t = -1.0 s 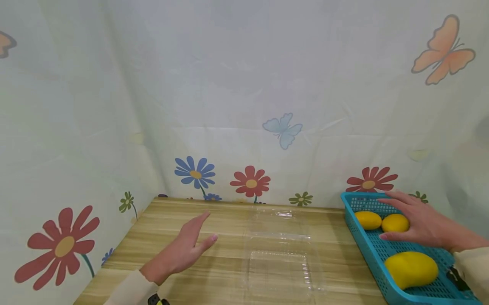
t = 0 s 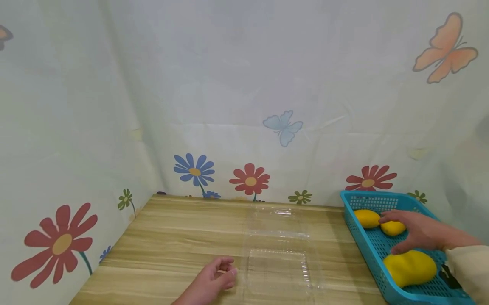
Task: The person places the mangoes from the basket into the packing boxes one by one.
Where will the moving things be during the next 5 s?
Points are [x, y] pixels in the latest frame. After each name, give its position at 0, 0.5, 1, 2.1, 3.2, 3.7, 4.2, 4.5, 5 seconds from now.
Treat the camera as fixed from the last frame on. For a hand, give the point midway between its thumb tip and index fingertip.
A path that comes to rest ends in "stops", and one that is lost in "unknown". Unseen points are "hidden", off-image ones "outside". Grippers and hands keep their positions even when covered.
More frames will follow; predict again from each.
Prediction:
large yellow mango: [410, 268] [410, 268] [410, 268] [409, 268] hidden [411, 269] [411, 259] [411, 249] [409, 242]
left hand: [231, 263] [238, 273] [240, 274] [241, 273] [242, 270] stops
right hand: [375, 233] [381, 244] [387, 253] [391, 259] unknown

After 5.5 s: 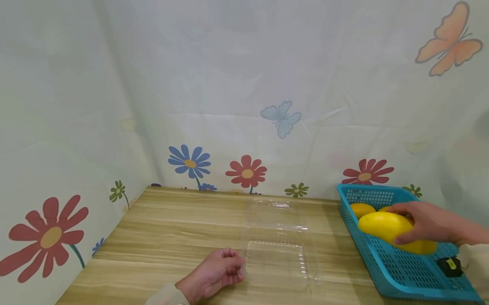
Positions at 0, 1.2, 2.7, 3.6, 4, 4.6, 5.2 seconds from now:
large yellow mango: [397, 231] [366, 225] [313, 226] [286, 233] [282, 237] [278, 242] [274, 245]
right hand: [378, 225] [349, 220] [299, 223] [276, 231] [272, 235] [270, 239] [265, 242]

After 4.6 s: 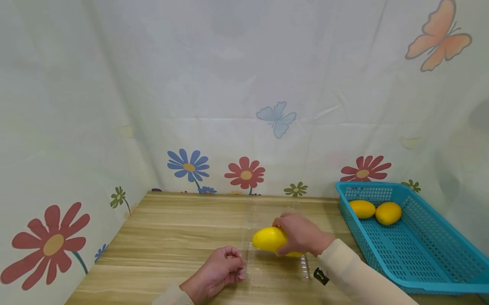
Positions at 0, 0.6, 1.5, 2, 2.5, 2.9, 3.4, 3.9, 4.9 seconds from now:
right hand: [269, 239] [265, 243] [262, 241] [262, 237] [274, 227] [286, 219] [305, 207] [328, 198] [357, 201]

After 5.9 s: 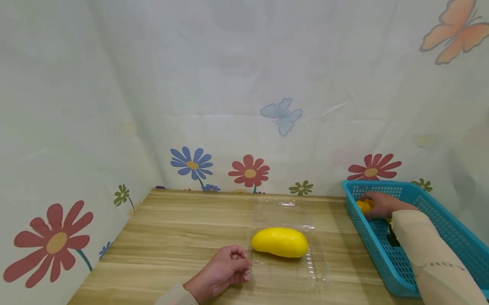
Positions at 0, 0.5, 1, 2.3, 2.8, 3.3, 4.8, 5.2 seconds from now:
small oblong orange-yellow mango: [368, 208] [371, 214] [374, 221] [382, 220] [384, 215] [379, 212] [324, 227] [313, 234]
right hand: [355, 208] [358, 212] [361, 218] [366, 217] [369, 212] [362, 209] [309, 226] [301, 232]

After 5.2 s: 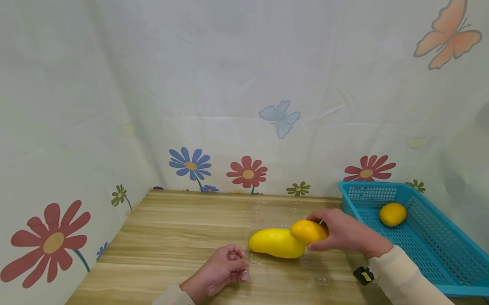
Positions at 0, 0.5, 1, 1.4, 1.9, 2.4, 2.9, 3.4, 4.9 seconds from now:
small oblong orange-yellow mango: [311, 233] [296, 243] [285, 251] [277, 255] [270, 261] [267, 265] stops
right hand: [299, 232] [285, 242] [273, 248] [267, 253] [261, 260] [258, 263] [256, 260] [260, 254] [301, 219]

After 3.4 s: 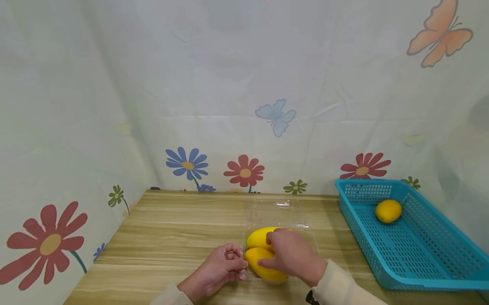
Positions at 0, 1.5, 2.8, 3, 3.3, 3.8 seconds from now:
right hand: [257, 252] [297, 216] [345, 189] [355, 186] [367, 188] [381, 199]

